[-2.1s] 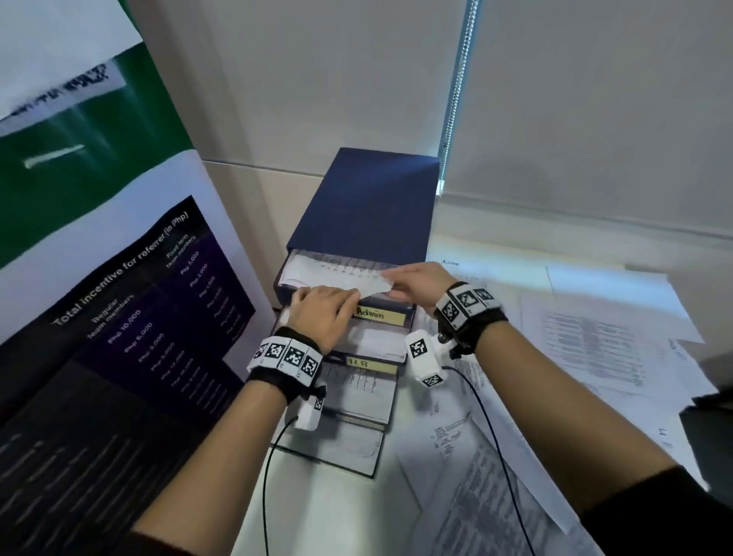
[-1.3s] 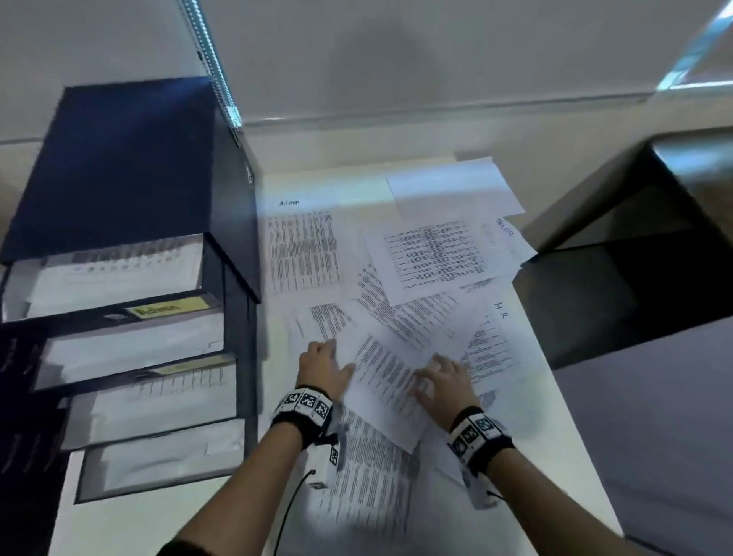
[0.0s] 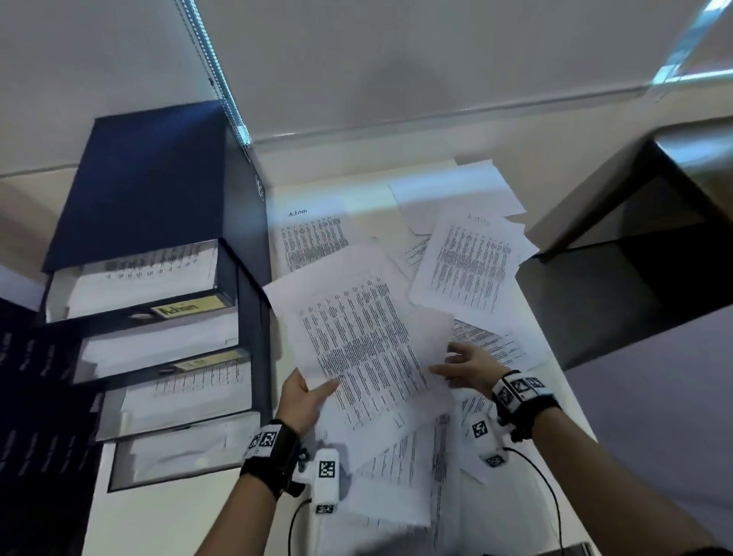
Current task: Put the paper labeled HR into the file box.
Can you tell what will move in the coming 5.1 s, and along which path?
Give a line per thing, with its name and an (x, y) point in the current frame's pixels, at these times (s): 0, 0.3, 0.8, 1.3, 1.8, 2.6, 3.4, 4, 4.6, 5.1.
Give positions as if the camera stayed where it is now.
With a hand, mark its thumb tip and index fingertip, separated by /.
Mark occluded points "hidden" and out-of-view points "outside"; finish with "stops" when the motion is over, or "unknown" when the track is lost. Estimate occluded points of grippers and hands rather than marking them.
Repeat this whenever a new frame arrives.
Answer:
stack of sheets labeled IT: (361, 344) (361, 328) (385, 333) (385, 369) (369, 360) (277, 322) outside (182, 502) (186, 451) (200, 445)
left hand: (340, 379)/(310, 388) (358, 396)/(343, 416) (356, 328)/(347, 311) (336, 358)/(332, 359) (346, 365)/(333, 360) (208, 314)/(194, 298) outside/(69, 528) (107, 535)/(114, 504) (119, 489)/(117, 472) (192, 466)/(194, 472)
right hand: (429, 369)/(431, 354) (428, 323)/(452, 329) (427, 262)/(472, 284) (474, 284)/(473, 307) (405, 333)/(411, 342) (336, 290)/(336, 244) (234, 505)/(224, 474) (237, 511)/(217, 502) (232, 471)/(227, 457) (261, 432)/(259, 428)

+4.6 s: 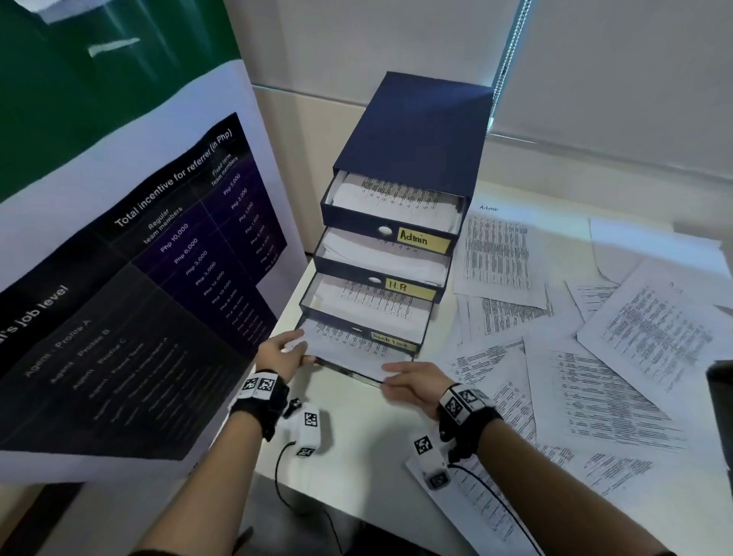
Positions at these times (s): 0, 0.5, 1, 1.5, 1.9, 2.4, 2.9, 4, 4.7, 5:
printed sheet labeled ADMIN in faint capitals: (653, 332) (653, 332) (653, 332) (567, 387) (547, 408) (536, 406) (524, 378) (389, 261) (389, 216) (392, 198)
printed sheet labeled HR: (604, 400) (604, 400) (572, 407) (629, 420) (612, 424) (597, 349) (521, 411) stops
left hand: (304, 348)/(305, 336) (353, 363)/(344, 369) (524, 356)/(524, 354) (532, 375)/(526, 339) (516, 380)/(520, 344) (535, 356)/(507, 360) (516, 336)/(499, 321) (313, 275)/(295, 230) (334, 222)/(332, 209) (388, 213)/(390, 212)
right hand: (387, 384)/(383, 372) (418, 369)/(413, 365) (589, 393)/(607, 374) (652, 412)/(713, 424) (658, 418)/(676, 397) (680, 365)/(687, 353) (577, 380)/(588, 374) (454, 245)/(440, 240) (431, 259)/(423, 251) (431, 223)/(428, 212)

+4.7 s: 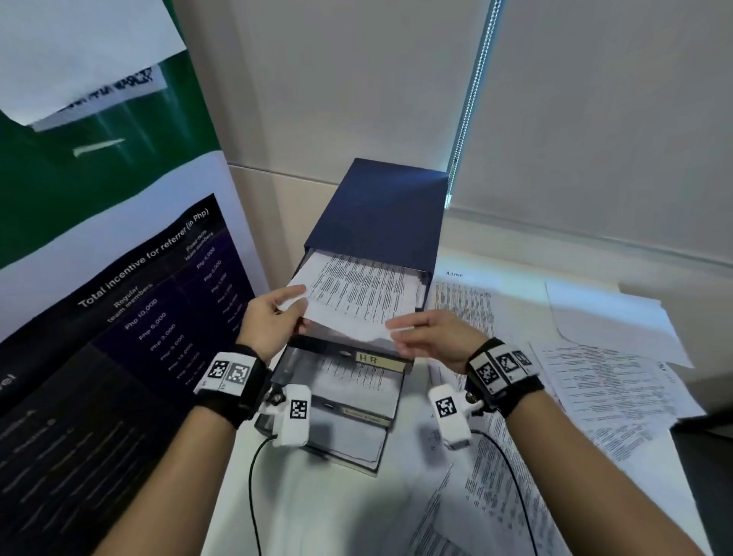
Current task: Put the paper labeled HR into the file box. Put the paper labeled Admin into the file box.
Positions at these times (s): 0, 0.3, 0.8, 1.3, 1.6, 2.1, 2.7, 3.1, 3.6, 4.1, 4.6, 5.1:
printed sheet labeled ADMIN in faint capitals: (357, 292) (360, 274) stops
printed sheet labeled HR: (504, 481) (504, 481) (515, 468) (505, 451) (519, 398) (358, 399) (355, 352) (351, 330) (339, 330) stops
stack of sheets labeled HR: hidden hidden hidden hidden hidden hidden hidden hidden (472, 529) (474, 542) (469, 501) (472, 530)
left hand: (303, 301)/(302, 288) (355, 291)/(358, 288) (418, 324)/(428, 321) (455, 433)/(440, 420) (475, 395)/(458, 397) (310, 372)/(313, 333) (310, 357)/(308, 350) (371, 357)/(369, 348) (450, 371)/(453, 371) (461, 469)/(447, 447) (439, 435)/(438, 439) (454, 470)/(442, 457)
right hand: (397, 336)/(390, 327) (397, 298)/(394, 288) (522, 449)/(572, 454) (540, 451)/(544, 459) (561, 398)/(588, 354) (407, 397)/(396, 366) (398, 406)/(394, 391) (414, 357)/(409, 344) (499, 488)/(524, 450) (507, 474)/(526, 472) (582, 469)/(651, 485) (546, 506)/(593, 486)

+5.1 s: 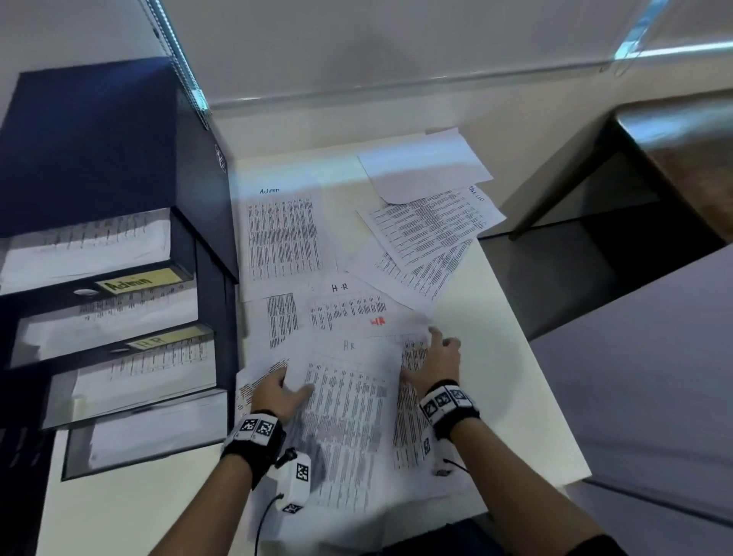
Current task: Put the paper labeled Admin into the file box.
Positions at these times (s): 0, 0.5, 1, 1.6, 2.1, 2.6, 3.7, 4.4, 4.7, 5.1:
stack of sheets labeled HR: (344, 426) (362, 407) (320, 256) (328, 273) (268, 258) (103, 384) (89, 325) (110, 321) stops
stack of sheets labeled Admin: hidden hidden (345, 393) (345, 393) (345, 393) (345, 393) (345, 393) (342, 388) (344, 389) (314, 314)
left hand: (311, 388)/(300, 381) (340, 370)/(319, 351) (278, 279)/(274, 259) (292, 280)/(285, 259) (209, 238)/(207, 232) outside (110, 358)/(128, 332) (263, 307)/(260, 326) (323, 355)/(301, 326) (271, 291)/(260, 302)
right hand: (397, 371)/(430, 332) (395, 346)/(400, 350) (365, 262)/(381, 229) (359, 273)/(381, 242) (302, 237)/(308, 228) (125, 324)/(136, 270) (130, 314)/(135, 308) (360, 367)/(389, 326) (361, 337)/(365, 335) (333, 256)/(342, 239)

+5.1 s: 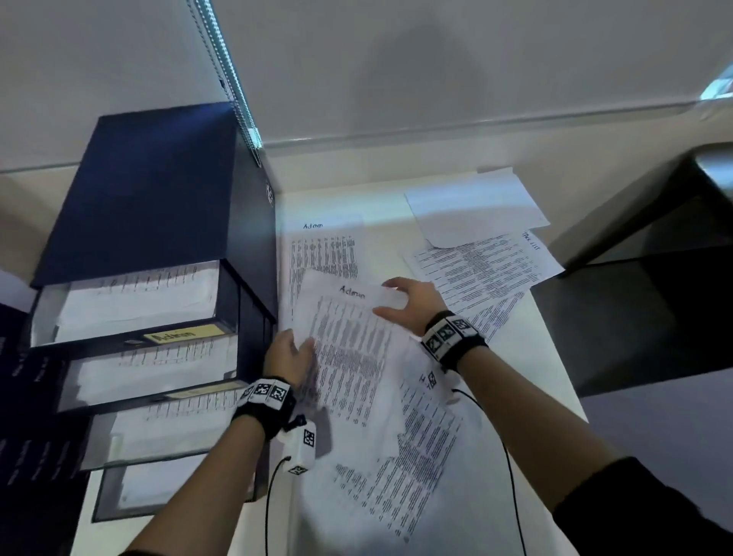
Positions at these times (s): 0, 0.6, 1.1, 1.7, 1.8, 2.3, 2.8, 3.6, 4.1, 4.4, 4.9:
stack of sheets labeled Admin: (349, 358) (391, 394) (413, 402) (401, 452) (398, 454) (387, 436) (373, 385) (356, 316) (375, 238) (371, 308) (317, 256)
left hand: (309, 338)/(297, 347) (375, 398)/(370, 378) (354, 405)/(340, 364) (337, 400)/(319, 382) (345, 404)/(342, 390) (332, 378)/(307, 360) (322, 350)/(319, 349) (278, 311)/(278, 292) (305, 278)/(291, 270) (328, 322)/(319, 307) (205, 332)/(199, 296)
right hand: (376, 311)/(387, 291) (406, 394)/(439, 362) (446, 420)/(465, 407) (421, 447)/(435, 441) (426, 446)/(441, 444) (422, 417)/(426, 398) (414, 372)/(416, 370) (412, 313)/(438, 277) (437, 258)/(456, 260) (411, 335)/(423, 319) (342, 230)/(366, 182)

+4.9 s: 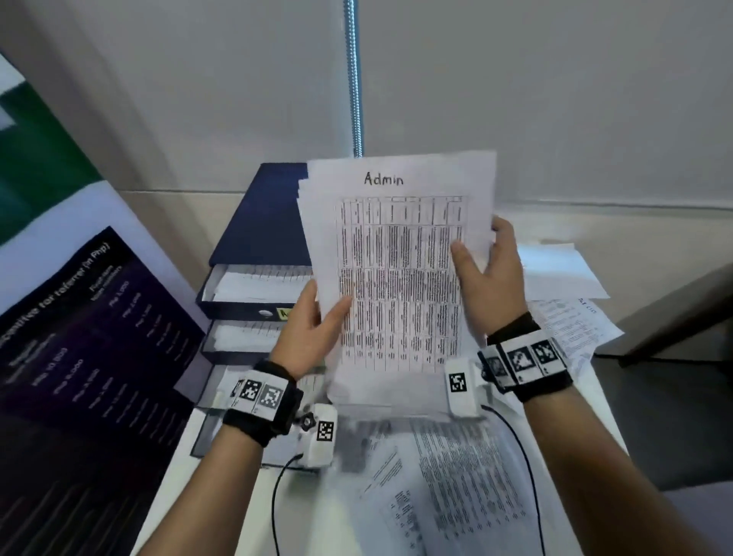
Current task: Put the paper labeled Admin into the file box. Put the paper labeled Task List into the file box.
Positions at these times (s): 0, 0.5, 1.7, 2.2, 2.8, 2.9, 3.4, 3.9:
stack of sheets labeled Admin: (401, 281) (296, 345) (292, 303) (283, 290) (249, 294) stops
printed sheet labeled Task List: (567, 329) (567, 329) (567, 329) (567, 329) (567, 329) (528, 329) (530, 335) (515, 364)
Admin sheet with blank back: (555, 272) (555, 272) (555, 272) (555, 272) (555, 272) (555, 272) (555, 272) (465, 318)
left hand: (345, 299)/(341, 277) (194, 382)/(190, 351) (212, 312)/(198, 290) (284, 300)/(289, 309) (437, 298)/(439, 297) (458, 312)/(460, 305) (500, 319)/(503, 301) (475, 364)/(467, 335)
right hand: (453, 244)/(472, 217) (311, 316)/(322, 260) (305, 311)/(305, 301) (312, 293)/(306, 290) (510, 375)/(521, 357) (506, 387)/(514, 364) (510, 394)/(516, 367) (501, 401)/(502, 396)

